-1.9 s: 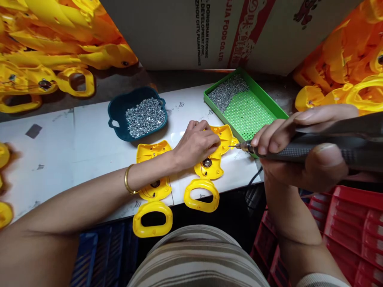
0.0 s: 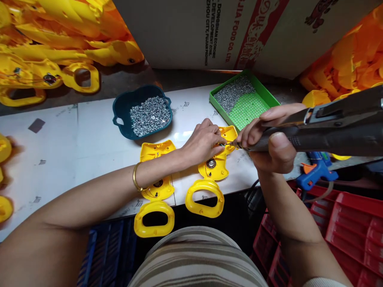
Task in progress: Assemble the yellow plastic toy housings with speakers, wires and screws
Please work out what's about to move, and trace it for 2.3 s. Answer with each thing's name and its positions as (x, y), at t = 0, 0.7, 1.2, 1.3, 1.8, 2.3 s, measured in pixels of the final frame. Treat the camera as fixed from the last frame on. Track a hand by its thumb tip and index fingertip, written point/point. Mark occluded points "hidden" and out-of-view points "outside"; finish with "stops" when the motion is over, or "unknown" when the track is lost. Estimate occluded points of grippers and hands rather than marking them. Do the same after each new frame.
grey electric screwdriver: (320, 132) (322, 126) (356, 125) hidden (342, 180) (328, 136)
yellow toy housing with handle: (156, 187) (156, 187) (156, 187) (156, 187) (144, 205) (173, 177)
left hand: (223, 147)/(224, 146) (224, 146)/(223, 148) (224, 147)/(222, 147) (225, 146)/(223, 147) (157, 206)/(163, 164) (186, 189)/(181, 154)
right hand: (271, 136)/(270, 123) (249, 140)/(242, 138) (253, 156)/(248, 121) (284, 176)/(274, 135) (283, 176)/(283, 154) (254, 144)/(254, 127)

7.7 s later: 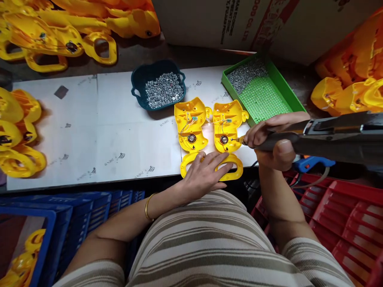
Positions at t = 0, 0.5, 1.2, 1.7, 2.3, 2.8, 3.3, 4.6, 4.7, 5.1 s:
grey electric screwdriver: (326, 138) (313, 132) (344, 125) (313, 163) (317, 173) (326, 182) (343, 168) (337, 178) (327, 160) (306, 139)
left hand: (226, 185)/(231, 165) (225, 182)/(227, 166) (227, 186)/(219, 175) (172, 97)/(173, 90) (177, 99)/(177, 94) (168, 90)/(171, 88) (208, 160)/(212, 153) (223, 175)/(221, 160) (226, 179)/(224, 165) (227, 186)/(233, 166)
right hand: (277, 142)/(267, 135) (269, 136)/(266, 122) (287, 148)/(280, 118) (293, 170)/(293, 145) (290, 178)/(290, 156) (293, 185)/(291, 163) (317, 175)/(305, 149) (308, 182)/(294, 152) (294, 163)/(288, 141) (249, 142)/(254, 125)

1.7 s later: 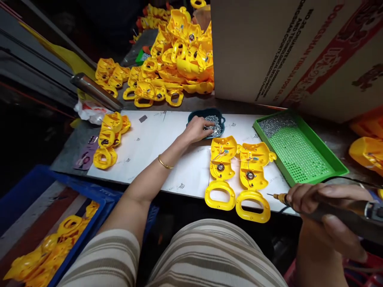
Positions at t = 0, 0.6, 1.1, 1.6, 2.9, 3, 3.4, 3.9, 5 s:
grey electric screwdriver: (350, 217) (357, 229) (367, 241) (374, 223) (366, 228) (357, 212) (338, 191) (325, 182) (351, 216)
left hand: (213, 131)/(214, 126) (215, 132)/(216, 128) (211, 126)/(213, 124) (238, 190)/(242, 184) (250, 209)/(250, 193) (252, 216)/(251, 199) (251, 226)/(259, 203) (250, 214)/(259, 207) (239, 170)/(237, 163)
right hand: (330, 220)/(327, 194) (328, 229)/(325, 204) (331, 236)/(327, 212) (351, 225)/(336, 199) (339, 225)/(326, 199) (327, 208)/(320, 189) (284, 182)/(288, 169) (271, 175)/(275, 163) (352, 224)/(338, 197)

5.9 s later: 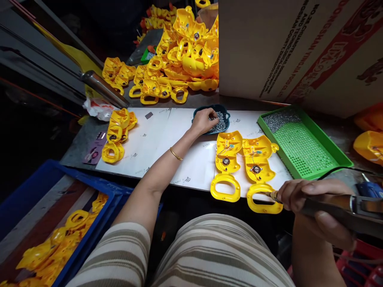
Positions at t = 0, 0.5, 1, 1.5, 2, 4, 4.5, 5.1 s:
grey electric screwdriver: (347, 211) (356, 200) (361, 209) (346, 203) (337, 197) (298, 154) (329, 179) (343, 192)
left hand: (216, 120)/(217, 118) (234, 166)/(236, 162) (242, 188)/(244, 183) (241, 189)/(244, 177) (241, 189)/(248, 171) (241, 204)/(243, 191) (226, 163)/(226, 156) (212, 122)/(216, 121)
right hand: (322, 216)/(309, 192) (317, 208)/(308, 184) (326, 215)/(318, 194) (309, 207)/(302, 187) (300, 204)/(290, 185) (236, 163)/(239, 157) (329, 190)/(309, 166) (313, 201)/(297, 178)

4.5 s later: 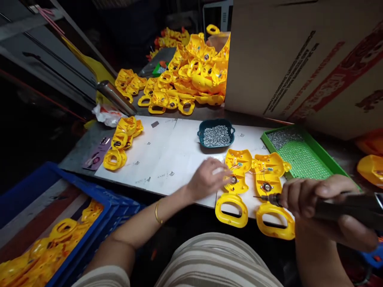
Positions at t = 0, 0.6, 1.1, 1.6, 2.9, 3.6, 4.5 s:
grey electric screwdriver: (347, 210) (358, 225) (382, 226) (370, 231) (344, 213) (296, 170) (289, 165)
left hand: (231, 178)/(231, 171) (218, 134)/(221, 134) (241, 191)/(244, 187) (244, 201)/(248, 186) (238, 196)/(232, 173) (239, 197)/(228, 165) (239, 194)/(232, 173)
right hand: (347, 222)/(325, 194) (329, 231)/(311, 204) (351, 230)/(340, 206) (339, 234)/(327, 214) (309, 213)/(298, 193) (249, 179)/(248, 166) (236, 178)/(242, 173)

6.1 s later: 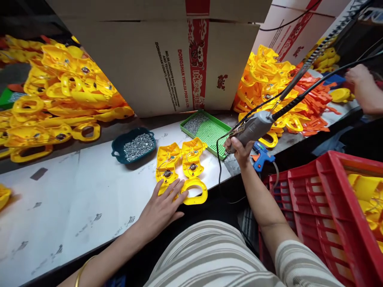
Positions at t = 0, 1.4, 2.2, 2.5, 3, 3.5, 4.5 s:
grey electric screwdriver: (251, 131) (242, 133) stops
yellow toy housing with handle: (167, 173) (167, 173) (167, 173) (163, 173) (159, 173) (153, 172) (155, 173)
yellow toy housing with handle: (193, 168) (193, 168) (193, 168) (190, 175) (179, 185) (172, 196) (163, 198)
blue hot glue gun: (262, 156) (262, 156) (262, 159) (279, 162) (250, 181) (226, 180) (223, 184)
right hand: (232, 137)/(233, 135) (273, 167)/(275, 165) (260, 165)/(262, 167) (270, 179)/(267, 172) (238, 202)/(233, 187) (224, 195)/(218, 192) (222, 198)/(220, 201)

